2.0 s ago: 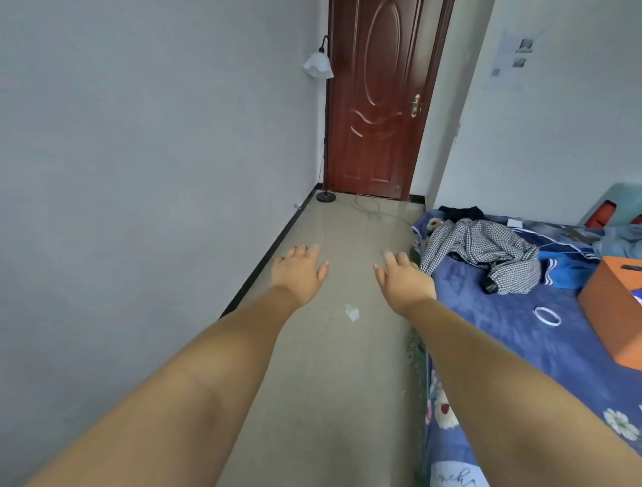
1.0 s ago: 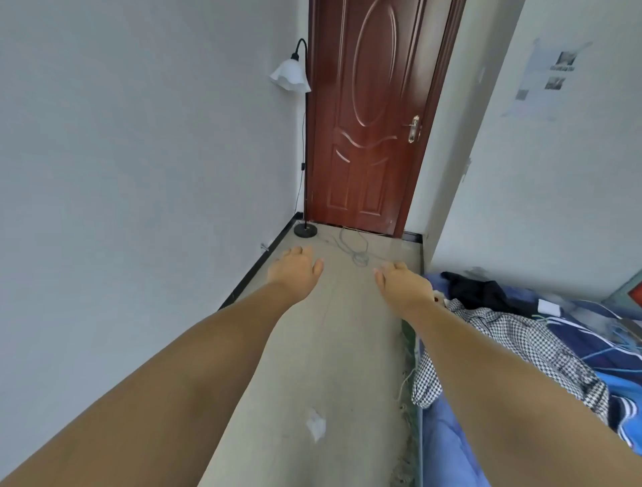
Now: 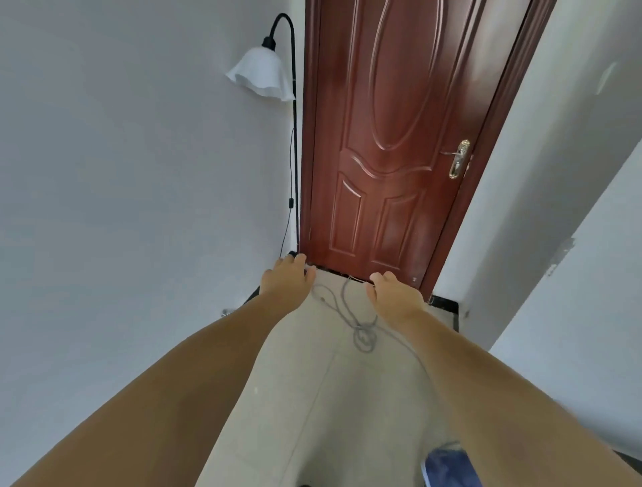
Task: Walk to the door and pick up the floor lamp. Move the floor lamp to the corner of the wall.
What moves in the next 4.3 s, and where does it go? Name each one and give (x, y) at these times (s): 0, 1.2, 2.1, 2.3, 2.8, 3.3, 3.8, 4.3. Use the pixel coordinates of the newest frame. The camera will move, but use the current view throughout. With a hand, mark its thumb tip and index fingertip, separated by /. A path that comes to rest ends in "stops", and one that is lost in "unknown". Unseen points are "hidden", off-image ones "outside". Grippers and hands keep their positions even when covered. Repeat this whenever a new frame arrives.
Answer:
black floor lamp with white shade: (296, 151) (296, 151) (296, 151) (296, 151) (294, 167) (293, 149) (277, 139) (254, 162)
black power cord with inline switch: (290, 209) (290, 209) (293, 208) (289, 204) (276, 187) (287, 173) (280, 165) (255, 201)
left hand: (310, 266)/(301, 264) (303, 190)/(296, 193) (289, 205)/(295, 205) (282, 191)/(286, 190) (300, 182)/(300, 188) (299, 168)/(298, 169) (278, 154)/(280, 154) (243, 183)/(252, 183)
right hand: (370, 280)/(376, 285) (330, 193)/(331, 199) (300, 234)/(301, 235) (322, 242)/(324, 247) (292, 220)/(294, 223) (295, 210)/(299, 206) (283, 202)/(289, 200) (261, 238)/(265, 237)

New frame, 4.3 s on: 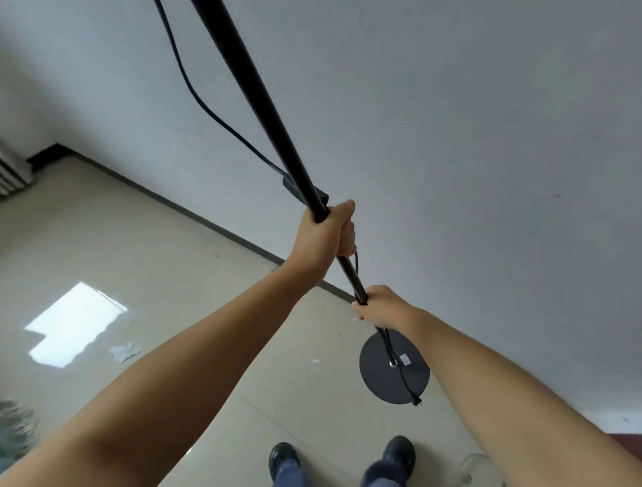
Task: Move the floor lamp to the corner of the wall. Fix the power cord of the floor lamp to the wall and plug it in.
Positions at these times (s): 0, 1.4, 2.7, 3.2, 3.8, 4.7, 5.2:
black floor lamp with white shade: (306, 189) outside outside outside outside outside outside
black power cord with inline switch: (356, 259) outside outside outside outside (27, 102) (46, 105)
left hand: (353, 214)/(327, 225) outside outside outside outside (16, 101)/(21, 105) (40, 101)/(44, 105)
right hand: (357, 305)/(360, 312) outside outside outside outside (47, 134)/(52, 139) (44, 114)/(46, 117)

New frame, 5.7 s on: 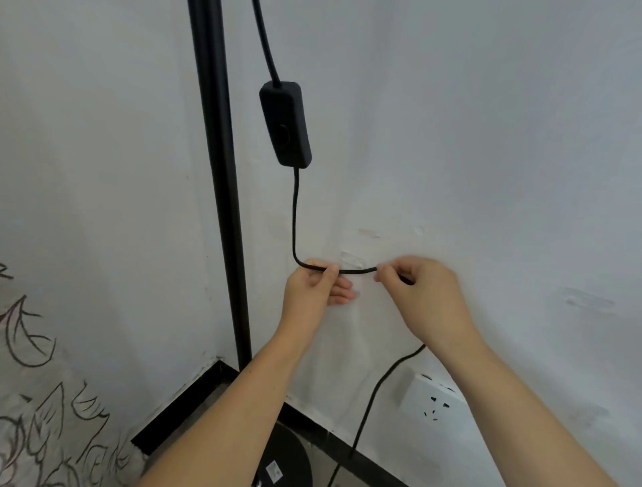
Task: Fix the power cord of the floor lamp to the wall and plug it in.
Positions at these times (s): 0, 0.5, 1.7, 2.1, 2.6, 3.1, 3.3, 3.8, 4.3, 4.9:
black power cord with inline switch: (346, 271) (349, 268) (373, 282) (476, 296) (485, 292) (501, 283) (504, 284) (538, 285) (543, 285) (525, 274)
left hand: (335, 265)/(340, 273) (336, 258)/(338, 263) (350, 256)/(362, 283) (492, 297)/(495, 339) (512, 296)/(538, 311) (519, 280)/(550, 298) (521, 282)/(553, 298) (573, 381)/(562, 404) (577, 384)/(586, 413) (561, 383)/(549, 414)
right hand: (384, 259)/(384, 278) (380, 253)/(379, 270) (421, 348)/(421, 384) (575, 318)/(590, 353) (588, 287)/(623, 320) (639, 317)/outside (612, 349)/(584, 379) (596, 440)/(593, 480) (591, 426)/(588, 468) (552, 447)/(532, 465)

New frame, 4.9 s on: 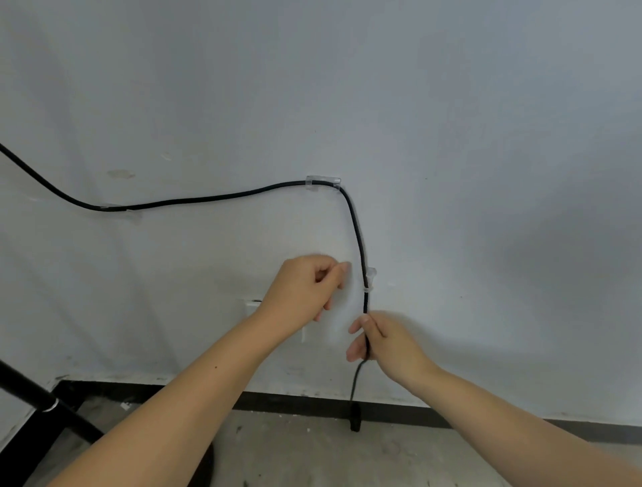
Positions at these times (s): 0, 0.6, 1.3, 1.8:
black power cord with inline switch: (316, 182) (328, 173) (351, 156) (346, 155)
left hand: (344, 262)/(340, 290) (300, 410)/(298, 428) (286, 372)/(282, 401) (285, 382)/(284, 388)
right hand: (362, 314)/(350, 334) (332, 337)/(325, 355) (326, 363)/(321, 372) (360, 368)/(362, 372)

